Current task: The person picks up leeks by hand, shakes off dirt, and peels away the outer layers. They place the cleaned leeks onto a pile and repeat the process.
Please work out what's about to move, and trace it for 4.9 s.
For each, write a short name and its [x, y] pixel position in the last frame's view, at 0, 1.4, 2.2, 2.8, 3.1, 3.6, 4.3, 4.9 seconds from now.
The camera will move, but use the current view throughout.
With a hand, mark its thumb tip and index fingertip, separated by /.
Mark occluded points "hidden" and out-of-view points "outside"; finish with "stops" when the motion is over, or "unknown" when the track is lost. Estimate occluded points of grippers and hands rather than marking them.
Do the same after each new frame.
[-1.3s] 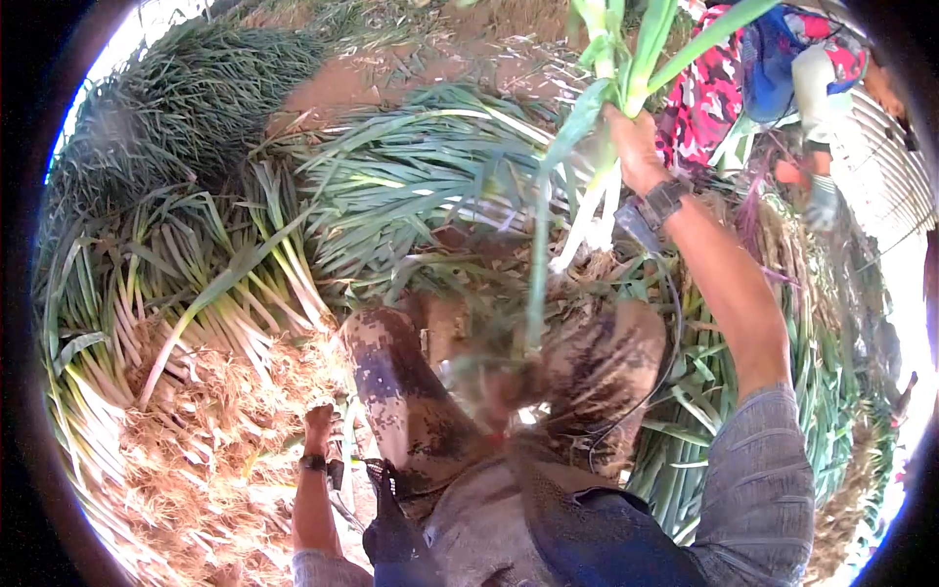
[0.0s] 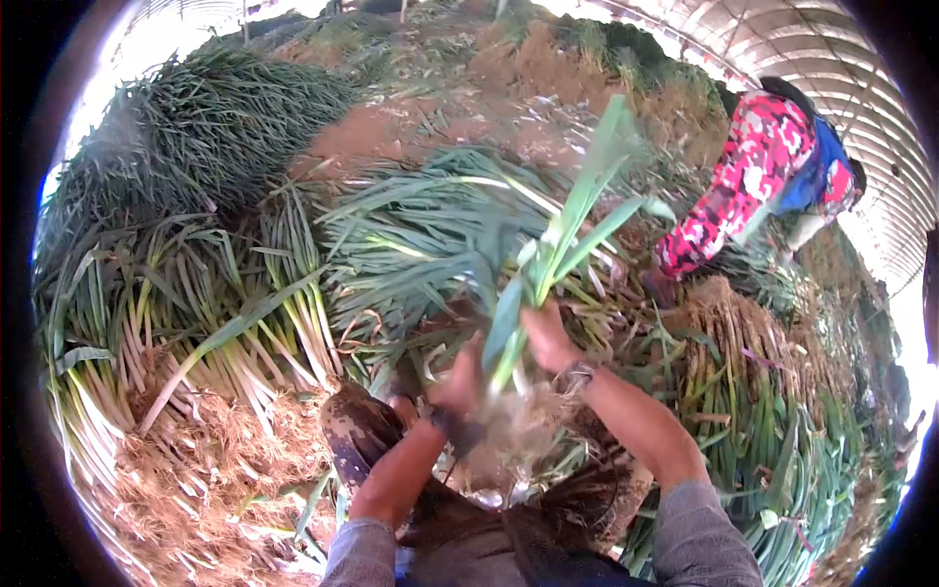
thick leek: [537, 286] [429, 305] [394, 320] [402, 315] [366, 307] [401, 292] [442, 244] [440, 261]
slender straight leek: hidden [494, 361] [494, 361] [494, 361] [494, 361] [494, 361] [494, 361] [521, 325]
left hand: [476, 329]/[498, 328] [373, 234]/[400, 252] [380, 274]/[382, 292] [396, 280]/[395, 291] [364, 269]/[364, 284] [407, 285]/[409, 296] [448, 224]/[446, 234] [450, 229]/[451, 240]
right hand: [518, 297]/[514, 293] [506, 358]/[510, 323] [472, 443]/[469, 430] [483, 437]/[472, 437] [566, 448]/[554, 441] [475, 527]/[457, 516] [499, 376]/[502, 379] [512, 348]/[511, 356]

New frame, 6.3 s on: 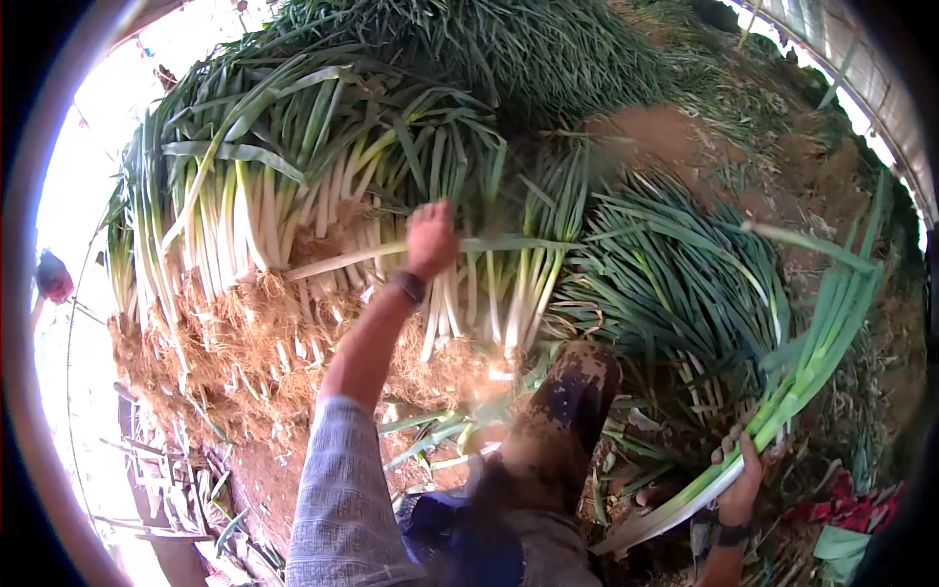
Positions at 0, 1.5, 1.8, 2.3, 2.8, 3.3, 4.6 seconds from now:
thick leek: [763, 429] [608, 202] [494, 241] [514, 256] hidden hidden hidden
left hand: [458, 232]/[449, 210] [600, 230]/[600, 232] [510, 266]/[490, 255] [520, 271]/[498, 256] [733, 308]/[731, 314] [737, 279]/[741, 287] [768, 350]/[761, 360]
right hand: [746, 431]/[750, 413] [685, 321]/[705, 264] [656, 419]/[658, 407] [599, 482]/[592, 472] [564, 497]/[553, 496] [611, 467]/[600, 470] [779, 356]/[794, 361]

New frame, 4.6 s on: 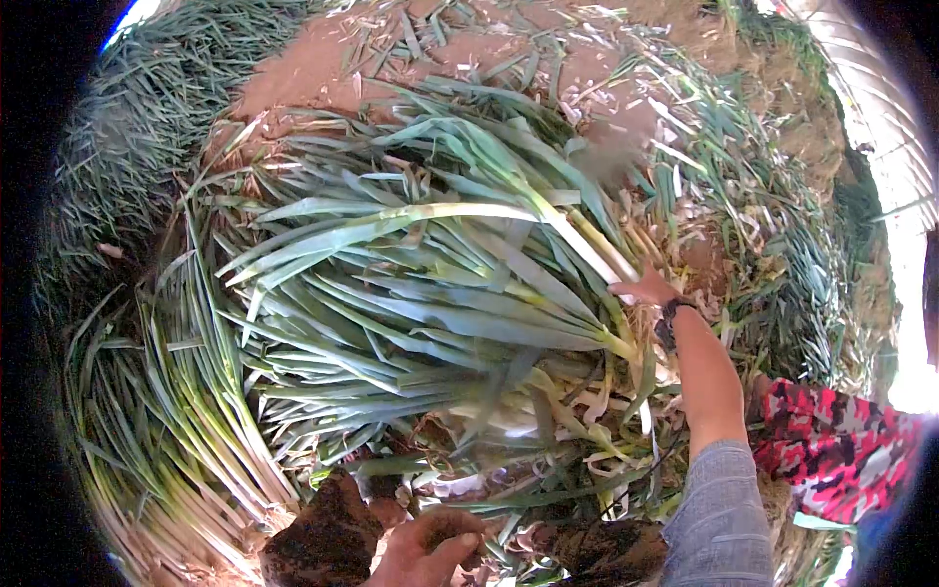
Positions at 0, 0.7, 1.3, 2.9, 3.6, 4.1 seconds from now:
leek bunch with roots: [565, 223] [566, 325] outside [392, 488] [456, 551] [469, 546]
white-stemmed leek: hidden [503, 246] [517, 287] [504, 262] stops
left hand: [478, 534]/[481, 536] [509, 567]/[510, 557] outside/[558, 547] [411, 486]/[419, 478] [466, 560]/[480, 546] [490, 562]/[476, 540]
right hand: [610, 285]/[647, 254] [560, 436]/[552, 423] outside/[566, 580] outside outside outside/[580, 575]

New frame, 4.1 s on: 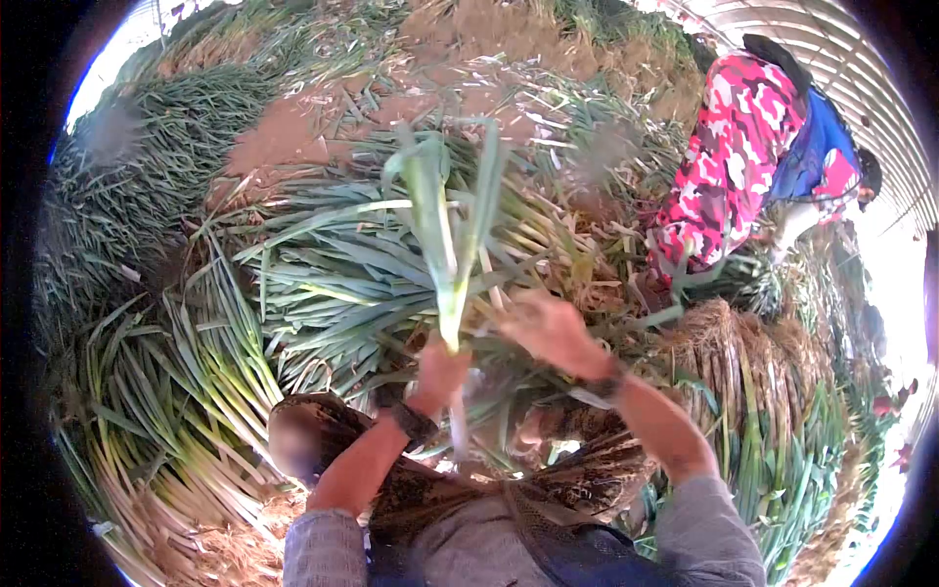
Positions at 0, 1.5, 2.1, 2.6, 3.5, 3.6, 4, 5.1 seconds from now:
leek bunch with roots: [450, 335] [380, 315] [379, 320] [356, 305] [404, 319] [400, 313] [358, 320] [397, 317]
white-stemmed leek: [441, 217] [441, 217] [415, 216] [419, 217] [395, 292] [393, 288] hidden hidden
yellowish-stemmed leek: [483, 257] [483, 257] [483, 257] [483, 257] [483, 257] [483, 257] [483, 257] [404, 233]
left hand: [469, 344]/[455, 333] [400, 308]/[399, 315] [398, 309]/[399, 318] [378, 302]/[377, 311] [408, 306]/[418, 313] [410, 303]/[420, 311] [370, 304]/[374, 310] [407, 305]/[414, 317]
right hand: [513, 318]/[520, 297] [457, 251]/[466, 239] [423, 289]/[433, 280] [389, 285]/[397, 291] [465, 377]/[468, 377] [460, 373]/[458, 383] [552, 374]/[554, 371] [474, 347]/[473, 327]

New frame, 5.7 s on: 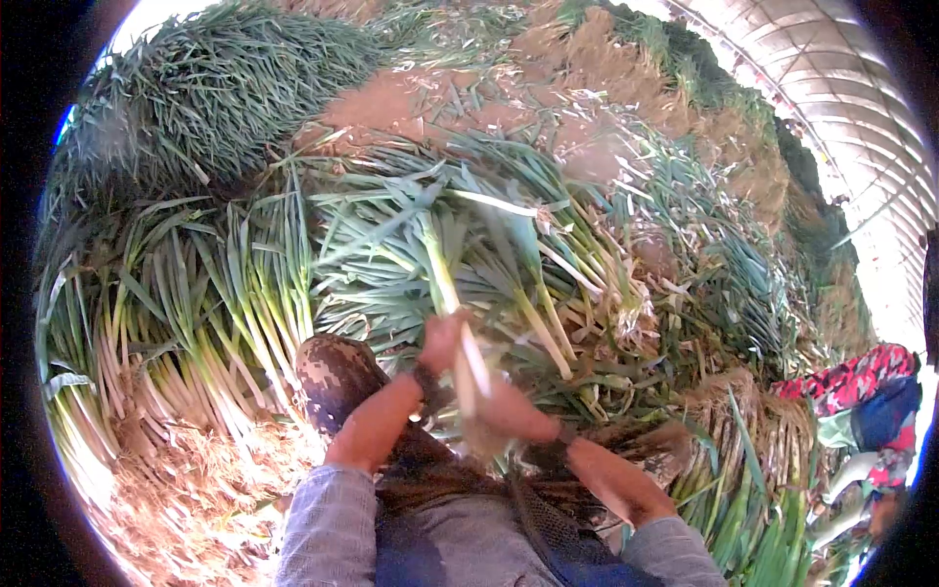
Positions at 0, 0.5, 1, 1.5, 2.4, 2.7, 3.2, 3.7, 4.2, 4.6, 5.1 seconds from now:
leek bunch with roots: [449, 308] [473, 325] [477, 327] [216, 285] [276, 231] [276, 231] [276, 231] hidden hidden hidden hidden
yellowish-stemmed leek: [439, 271] [496, 274] hidden hidden hidden hidden hidden hidden hidden hidden hidden
curved leek: [462, 195] [462, 195] [462, 195] [462, 195] [462, 195] [450, 211] [394, 297] [393, 296] [444, 307] [457, 312] [463, 327]
broad-leaved leek: [531, 316] [531, 316] [531, 316] [531, 316] [531, 316] [531, 316] [531, 316] [531, 316] [531, 316] [517, 284] [484, 316]
leek with bent leaves: [547, 301] [547, 301] [547, 301] [547, 301] [547, 301] [547, 301] [547, 301] [547, 301] [547, 301] [530, 275] [498, 305]
left hand: [459, 305]/[468, 310] [484, 343]/[484, 331] [448, 429]/[435, 385] [238, 303]/[220, 309] [266, 240]/[284, 227] [418, 248]/[432, 256] [407, 263]/[406, 269] [412, 264]/[430, 285] [457, 303]/[463, 318] [466, 296]/[468, 317] [472, 352]/[472, 358]
right hand: [472, 404]/[475, 388] [546, 347]/[546, 327] [492, 330]/[480, 304] [473, 367]/[475, 352] [512, 217]/[509, 204] [505, 216]/[502, 208] [432, 343]/[434, 347] [568, 384]/[569, 378] [540, 340]/[558, 314] [512, 299]/[512, 300] [483, 344]/[481, 345]

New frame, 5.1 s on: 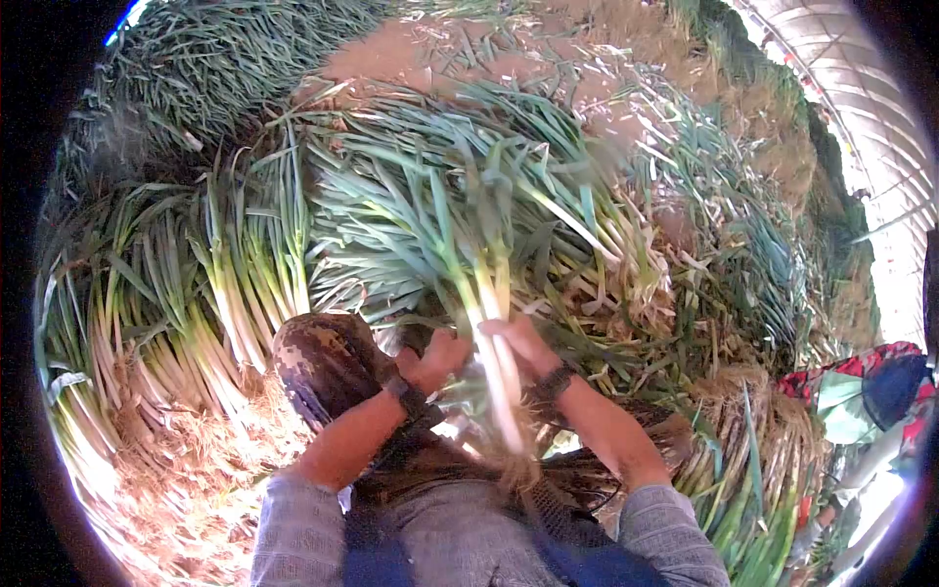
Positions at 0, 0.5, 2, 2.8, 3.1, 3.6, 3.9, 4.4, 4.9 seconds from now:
curved leek: [467, 293] [460, 325] [438, 281] [451, 300] [456, 300] [445, 289] [400, 273] [465, 277] [460, 286]
broad-leaved leek: [486, 291] [482, 315] [454, 292] [464, 315] [476, 323] [477, 324] [424, 287] [495, 319] [483, 288]
leek with bent leaves: [502, 279] [498, 299] [477, 263] [552, 274] [499, 245] [526, 254] [646, 277] [544, 289] [510, 282]
left hand: [472, 329]/[472, 334] [481, 372]/[486, 363] [422, 252]/[440, 255] [464, 274]/[468, 286] [482, 300]/[485, 296] [470, 274]/[475, 280] [403, 245]/[414, 252] [482, 272]/[496, 269] [493, 286]/[489, 297]
right hand: [483, 325]/[481, 323] [483, 357]/[485, 338] [485, 317]/[487, 308] [522, 319]/[522, 317] [472, 283]/[478, 278] [488, 301]/[488, 297] [604, 311]/[601, 310] [518, 329]/[524, 310] [485, 344]/[510, 302]

